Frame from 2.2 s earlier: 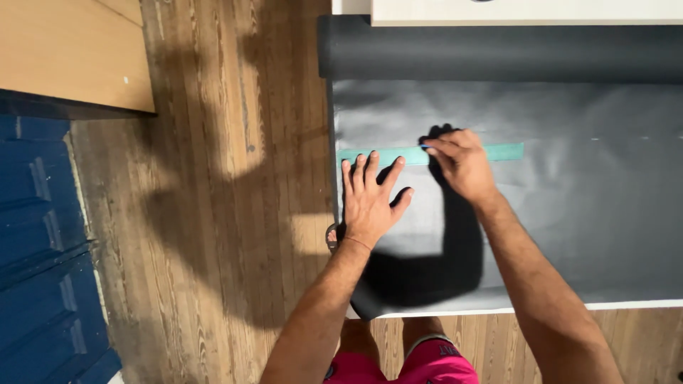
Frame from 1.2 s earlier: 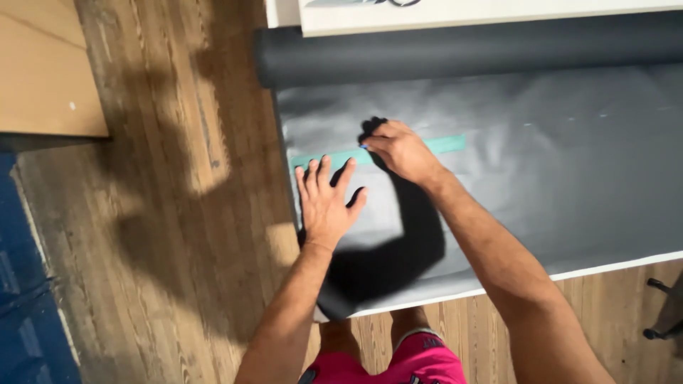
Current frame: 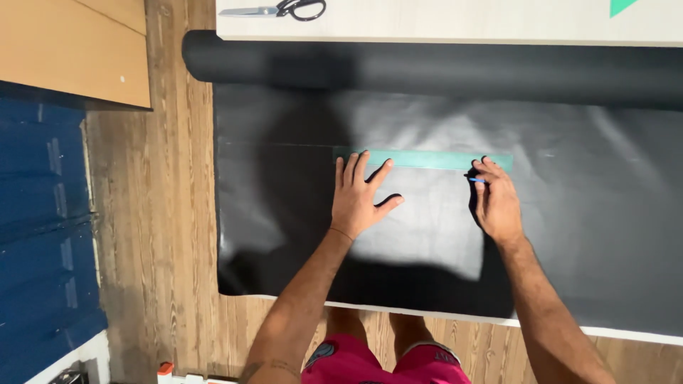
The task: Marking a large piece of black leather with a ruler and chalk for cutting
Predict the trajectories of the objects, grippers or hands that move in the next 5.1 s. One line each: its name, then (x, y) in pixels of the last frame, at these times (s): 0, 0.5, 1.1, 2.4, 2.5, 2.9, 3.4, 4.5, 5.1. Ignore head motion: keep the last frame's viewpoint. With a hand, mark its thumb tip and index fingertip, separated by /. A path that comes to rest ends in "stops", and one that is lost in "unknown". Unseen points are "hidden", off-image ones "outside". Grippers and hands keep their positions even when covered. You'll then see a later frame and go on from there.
translucent green ruler: (423, 159) (419, 157) (418, 158) (420, 159) (422, 159) (424, 164) (505, 164) (528, 163) (535, 163)
blue tailor's chalk: (476, 180) (472, 180) (475, 179) (334, 140) (338, 135) (488, 224) (568, 188) (593, 186) (605, 183)
left hand: (401, 197)/(390, 162) (401, 194)/(388, 158) (402, 192)/(389, 159) (403, 194)/(388, 164) (403, 196)/(386, 163) (407, 201)/(397, 168) (492, 209)/(476, 167) (500, 213)/(492, 167) (499, 221)/(499, 171)
right hand: (476, 180)/(476, 178) (471, 180)/(473, 177) (474, 178)/(476, 176) (333, 139)/(330, 136) (336, 137)/(333, 127) (489, 226)/(491, 221) (568, 189)/(569, 187) (596, 188)/(594, 184) (604, 185)/(604, 182)

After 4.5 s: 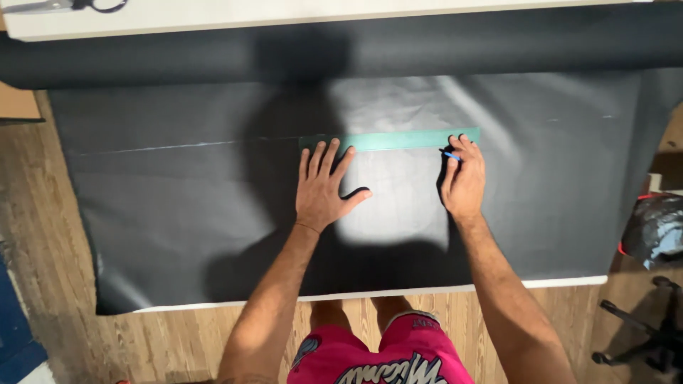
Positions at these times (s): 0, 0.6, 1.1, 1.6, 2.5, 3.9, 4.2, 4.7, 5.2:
translucent green ruler: (390, 141) (397, 140) stops
blue tailor's chalk: (450, 156) (460, 152) (503, 120) (496, 120) hidden (334, 126) (312, 133) (336, 120) (311, 131)
left hand: (372, 193)/(354, 149) (374, 201)/(361, 152) (386, 193)/(376, 146) (385, 192)/(376, 146) (389, 191)/(373, 144) (387, 194)/(368, 150) stops
right hand: (452, 158)/(452, 154) (459, 154)/(460, 151) (506, 125)/(502, 118) (500, 125)/(494, 122) (434, 131)/(429, 129) (340, 129)/(337, 122) (314, 133)/(312, 130) (342, 124)/(337, 119) (315, 136)/(312, 133)

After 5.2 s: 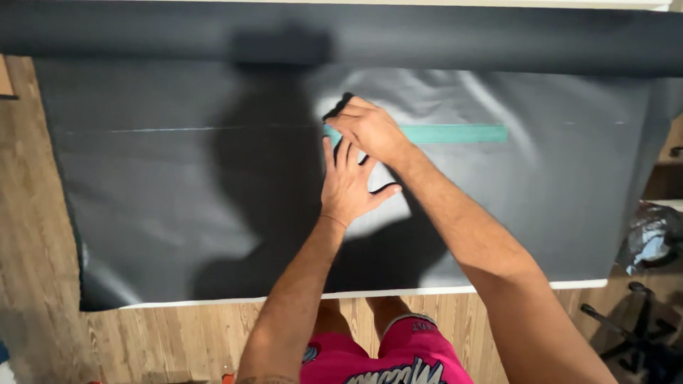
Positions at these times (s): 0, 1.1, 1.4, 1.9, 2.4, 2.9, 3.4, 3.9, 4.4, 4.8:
translucent green ruler: (416, 133) (417, 135) (420, 134) (416, 133) (421, 136) (557, 139) (566, 133) stops
blue tailor's chalk: (328, 122) hidden hidden hidden (442, 159) (598, 170) (612, 161) (613, 159) (633, 140) (636, 121)
left hand: (396, 189)/(382, 144) (396, 186)/(386, 142) (394, 183)/(387, 139) (393, 182)/(386, 141) (398, 189)/(388, 143) (530, 193)/(525, 143) (539, 186)/(532, 139) (536, 183)/(536, 138) stops
right hand: (333, 127)/(327, 124) (499, 131)/(493, 125) (512, 129)/(503, 125) (374, 131)/(374, 129) (450, 163)/(445, 156) (601, 171)/(602, 170) (612, 159)/(610, 161) (614, 159)/(611, 158) (639, 142)/(640, 140) (643, 123)/(640, 122)

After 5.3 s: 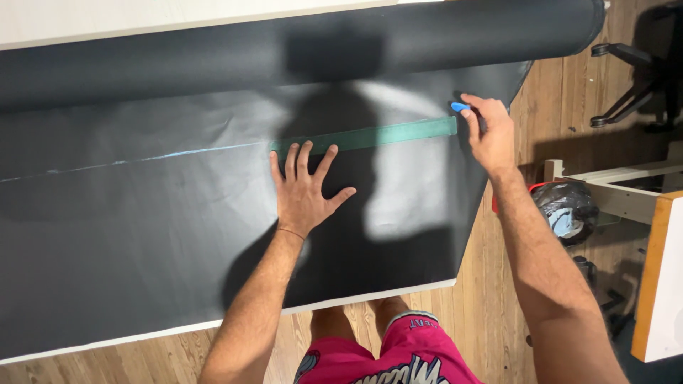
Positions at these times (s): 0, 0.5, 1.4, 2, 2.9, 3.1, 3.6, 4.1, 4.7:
translucent green ruler: (363, 138) (362, 138) (360, 138) (368, 138) (361, 143) (364, 144) (363, 143) (366, 142) (365, 151)
blue tailor's chalk: (460, 107) (446, 114) (366, 124) (294, 135) (370, 146) (344, 132) (317, 140) (288, 144) (449, 228)
left hand: (354, 189)/(335, 146) (353, 188)/(335, 145) (352, 188)/(336, 147) (350, 186)/(333, 152) (353, 191)/(335, 151) (354, 191)/(335, 151) (355, 191)/(333, 153) (349, 190)/(330, 160) (344, 193)/(331, 162)
right hand: (464, 109)/(462, 103) (452, 117)/(452, 115) (368, 129)/(366, 125) (298, 138)/(297, 134) (376, 154)/(375, 150) (351, 136)/(350, 132) (324, 141)/(323, 140) (293, 149)/(295, 148) (454, 232)/(459, 232)

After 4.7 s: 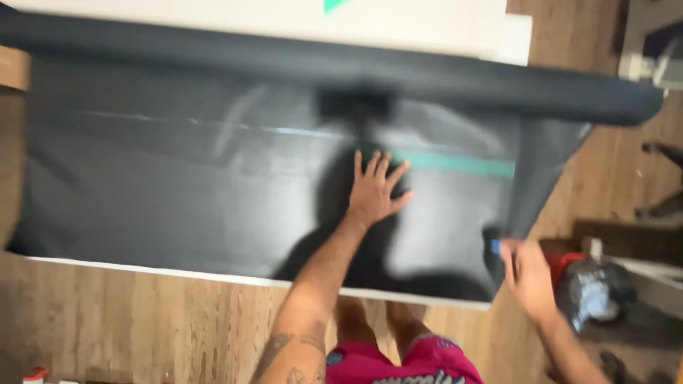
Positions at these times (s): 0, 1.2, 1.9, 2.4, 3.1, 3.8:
translucent green ruler: (438, 161) (339, 228) (104, 322) (87, 333) (92, 233) (140, 236)
blue tailor's chalk: (496, 246) (477, 371) (385, 356) outside (94, 251) (148, 248)
left hand: (410, 194)/(407, 163) (286, 264)/(284, 254) (59, 336)/(80, 345) (8, 355)/(30, 341) (54, 240)/(44, 215) (69, 272)/(64, 254)
right hand: (502, 250)/(505, 253) (480, 383)/(479, 378) (385, 359)/(393, 358) outside (89, 252)/(102, 249) (145, 247)/(149, 241)

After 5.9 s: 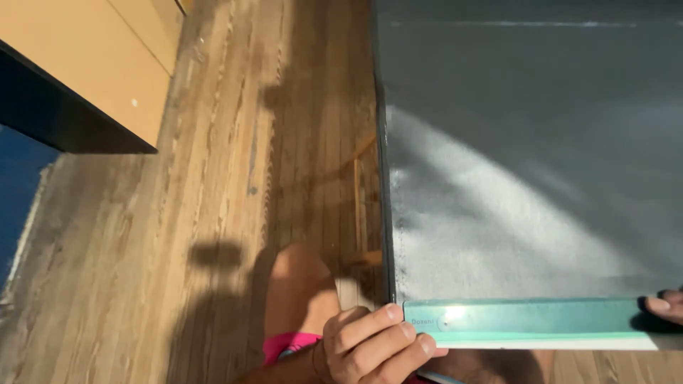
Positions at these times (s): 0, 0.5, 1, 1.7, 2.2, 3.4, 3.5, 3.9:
translucent green ruler: (566, 322) (567, 326) (567, 318) (586, 327) (588, 328) (583, 323) (576, 322) (572, 322)
blue tailor's chalk: hidden hidden hidden outside outside (555, 255) (559, 255) (569, 258)
left hand: (448, 335)/(430, 339) (441, 339)/(423, 347) (468, 369)/(435, 342) (473, 358)/(450, 326) (464, 356)/(440, 321) outside/(503, 315) outside/(501, 317) (508, 326)/(508, 319)

